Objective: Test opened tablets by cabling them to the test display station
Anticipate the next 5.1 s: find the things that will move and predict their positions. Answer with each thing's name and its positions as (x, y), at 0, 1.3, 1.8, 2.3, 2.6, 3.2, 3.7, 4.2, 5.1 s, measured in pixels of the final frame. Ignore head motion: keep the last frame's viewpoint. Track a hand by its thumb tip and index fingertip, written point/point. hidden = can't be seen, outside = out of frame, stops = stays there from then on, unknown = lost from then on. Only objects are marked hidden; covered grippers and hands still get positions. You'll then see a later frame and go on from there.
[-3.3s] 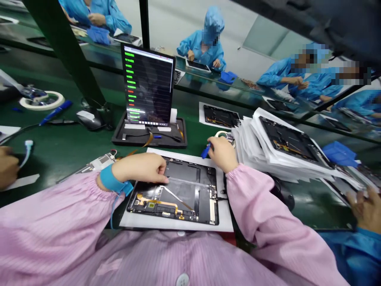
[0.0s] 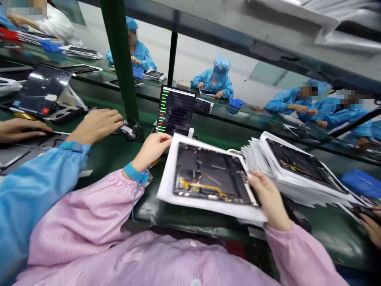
opened tablet on white foam sheet: (211, 176) (196, 193) (196, 193) (196, 193) (196, 193) (196, 193) (200, 193) (198, 198) (199, 198)
orange flex test cable: hidden (160, 158) (161, 158) (161, 157) (158, 156) (181, 169) stops
black plug-in test cable: hidden hidden hidden hidden hidden hidden (246, 199) (242, 190) (240, 196)
left hand: (176, 140)/(176, 143) (181, 177)/(183, 180) (181, 177)/(183, 180) (185, 178)/(183, 180) (185, 178)/(184, 180) (195, 144)/(196, 135) (210, 173)/(205, 170) (210, 173)/(204, 173) (212, 172)/(206, 174)
right hand: (246, 174)/(247, 169) (187, 179)/(188, 180) (187, 178)/(188, 180) (188, 178)/(188, 179) (190, 174)/(190, 177) (189, 174)/(189, 177) (246, 225)/(244, 215) (241, 196)/(235, 195) (238, 200)/(232, 198)

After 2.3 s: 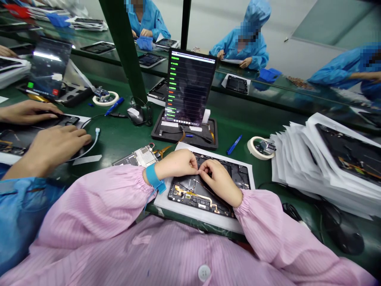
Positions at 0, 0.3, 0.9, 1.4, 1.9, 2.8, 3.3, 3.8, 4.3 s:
opened tablet on white foam sheet: (208, 188) (208, 188) (208, 188) (213, 188) (211, 193) (212, 194) (216, 200) (211, 198) (211, 197)
orange flex test cable: (167, 149) (163, 148) (183, 167) stops
black plug-in test cable: hidden hidden hidden (270, 207) (264, 196) (260, 203) (254, 202) (260, 212) (253, 204)
left hand: (197, 172)/(195, 173) (197, 172)/(196, 173) (212, 132)/(213, 119) (228, 166)/(222, 163) (227, 167)/(220, 166) (230, 167)/(222, 167) (232, 168)/(222, 167) stops
right hand: (201, 171)/(201, 173) (203, 167)/(203, 170) (202, 167)/(202, 170) (269, 233)/(268, 223) (268, 200)/(259, 196) (263, 204)/(254, 200) (260, 211)/(251, 205) (267, 216)/(257, 203) (257, 211)/(250, 199)

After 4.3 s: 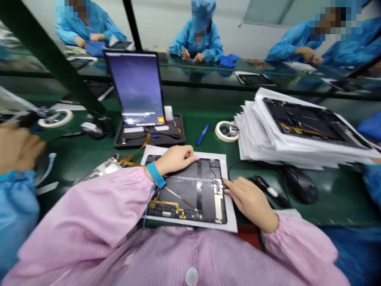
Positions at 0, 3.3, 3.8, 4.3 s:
left hand: (201, 160)/(194, 161) (148, 124)/(141, 109) (149, 123)/(146, 105) (157, 115)/(154, 98)

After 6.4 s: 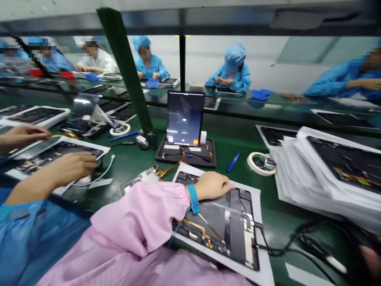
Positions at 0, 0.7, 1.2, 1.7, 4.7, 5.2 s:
black USB cable: (263, 247) (263, 247) (263, 247) (261, 231) (260, 247) (260, 247)
black computer mouse: hidden hidden (368, 255) (368, 255) hidden (380, 265)

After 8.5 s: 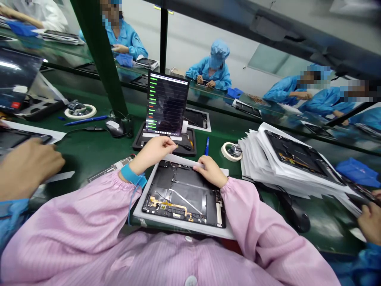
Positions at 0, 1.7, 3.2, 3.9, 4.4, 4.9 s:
opened tablet on white foam sheet: (185, 195) (292, 153) stops
opened tablet on white foam sheet: hidden (271, 98) (186, 182) (186, 182) (186, 182) (194, 183)
orange flex test cable: (170, 143) (165, 132) (162, 146) (162, 146) (151, 167) (151, 167)
left hand: (177, 147)/(175, 149) (167, 128)/(168, 128) (170, 171)/(171, 173) (175, 172)/(172, 173) (171, 130)/(171, 119) (199, 154)/(198, 154)
right hand: (193, 167)/(200, 168) (311, 107)/(311, 116) (175, 172)/(177, 172) (177, 171)/(178, 172) (180, 168)/(180, 170) (206, 178)/(205, 172)

